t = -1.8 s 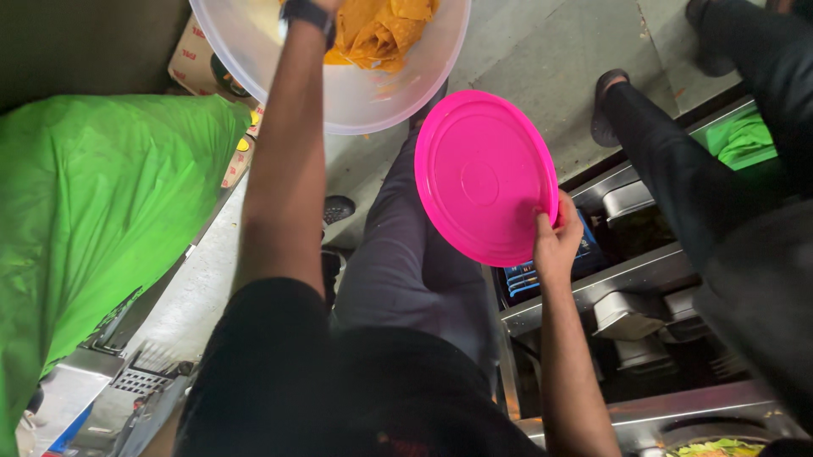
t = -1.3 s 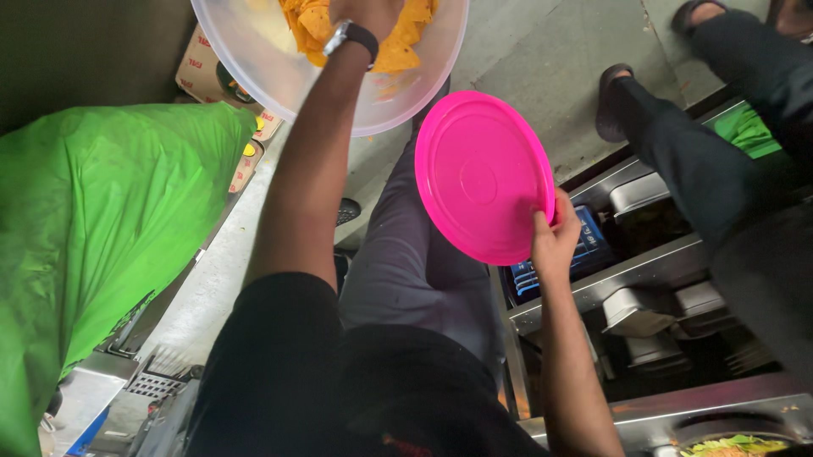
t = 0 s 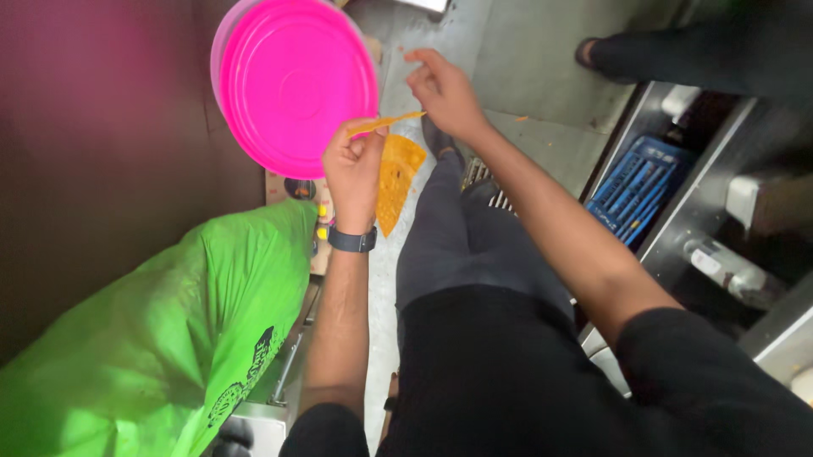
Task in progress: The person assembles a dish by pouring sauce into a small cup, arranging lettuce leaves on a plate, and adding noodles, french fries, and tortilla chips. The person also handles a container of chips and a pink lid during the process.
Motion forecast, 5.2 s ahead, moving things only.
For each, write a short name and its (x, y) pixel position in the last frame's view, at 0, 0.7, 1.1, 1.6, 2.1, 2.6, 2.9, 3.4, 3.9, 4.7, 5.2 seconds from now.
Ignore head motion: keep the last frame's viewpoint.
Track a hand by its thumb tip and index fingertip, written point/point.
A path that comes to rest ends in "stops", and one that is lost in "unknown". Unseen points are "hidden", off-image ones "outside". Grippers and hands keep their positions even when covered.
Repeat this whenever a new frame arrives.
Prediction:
yellow tortilla chip: (396, 178) (730, 333) (789, 325) outside outside outside outside outside outside outside outside
yellow tortilla chip: (385, 123) outside outside outside outside outside outside outside outside outside outside
left hand: (383, 129)/(380, 123) (763, 312)/(767, 299) outside outside outside outside outside outside outside outside outside
right hand: (413, 82)/(408, 59) outside outside outside outside outside outside outside outside outside outside

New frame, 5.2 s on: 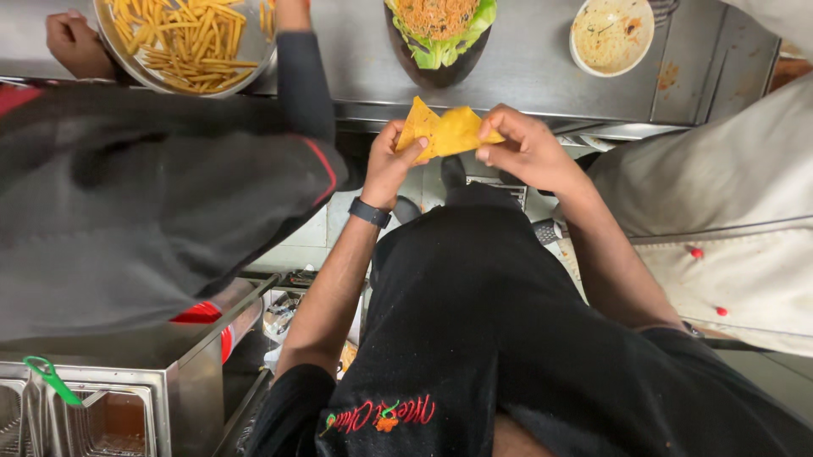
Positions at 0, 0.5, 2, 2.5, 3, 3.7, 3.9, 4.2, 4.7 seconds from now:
yellow tortilla chip: (420, 128) (436, 95) hidden (428, 27) stops
yellow tortilla chip: (462, 131) (469, 121) (460, 22) (456, 19) (451, 28) stops
left hand: (424, 138)/(420, 129) (438, 110)/(433, 101) (428, 51)/(421, 36) (441, 49)/(405, 19) (435, 46)/(410, 5) (427, 132)/(411, 113) (440, 156)/(430, 143) (433, 187)/(429, 182) (409, 216)/(408, 212)
right hand: (481, 158)/(482, 138) (485, 110)/(484, 104) (464, 26)/outside (463, 26)/outside (468, 25)/outside (487, 70)/(498, 43) (483, 112)/(487, 93) (457, 115)/(456, 89) (443, 99)/(446, 78)

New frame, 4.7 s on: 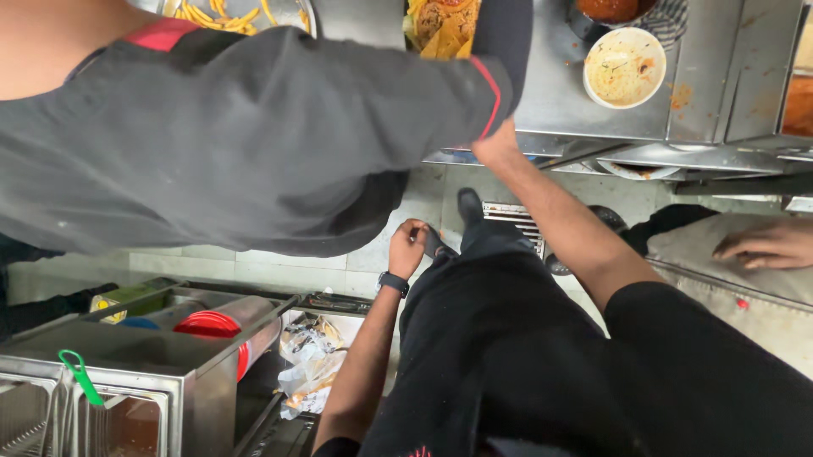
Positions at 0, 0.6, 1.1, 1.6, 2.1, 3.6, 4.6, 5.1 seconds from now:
left hand: (424, 229)/(423, 225) (458, 201)/(472, 202) (566, 214)/(560, 201) (551, 207)/(548, 208) (503, 228)/(494, 226) (411, 241)/(408, 231) (394, 193)/(391, 197) (362, 152)/(369, 155)
right hand: (457, 115)/(460, 95) (484, 213)/(481, 207) (532, 196)/(524, 206) (561, 225)/(567, 229) (549, 213)/(542, 210) (517, 137)/(511, 131) (442, 0)/outside outside

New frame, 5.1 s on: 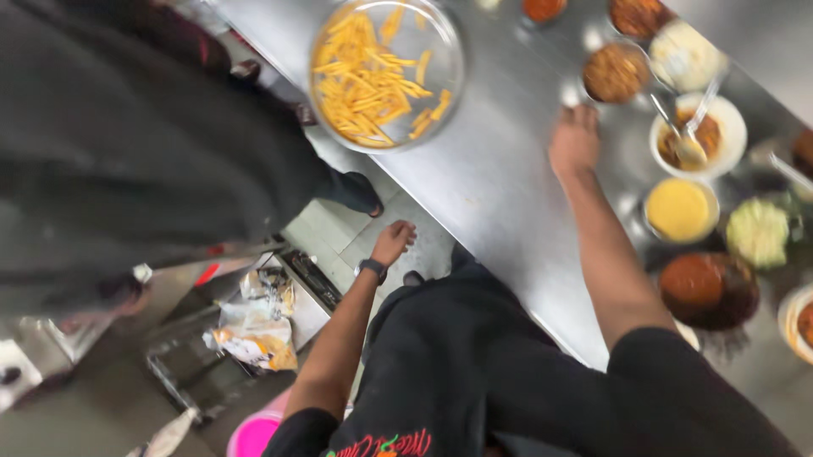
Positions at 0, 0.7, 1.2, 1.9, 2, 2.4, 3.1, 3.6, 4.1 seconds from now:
round steel tray of french fries: (386, 72) (387, 75) (366, 156) (336, 238) (345, 229) (384, 167) (394, 158) stops
small cup of red sauce: (542, 6) (542, 6) (542, 6) (542, 6) (542, 6) (542, 6) (542, 6) (544, 1) (531, 25)
left hand: (407, 227)/(412, 229) (372, 150)/(368, 157) (336, 214)/(338, 213) (314, 282)/(314, 277) (324, 268)/(323, 261) (362, 197)/(362, 192) (341, 231)/(343, 234) (313, 257)/(317, 258) (347, 222)/(351, 217)
right hand: (562, 132)/(566, 110) (554, 137)/(550, 132) (605, 86)/(599, 77) (460, 140)/(452, 135) (437, 150)/(434, 143) (370, 210)/(364, 201) (374, 129)/(367, 109) (509, 24)/outside (505, 49)/(546, 4)

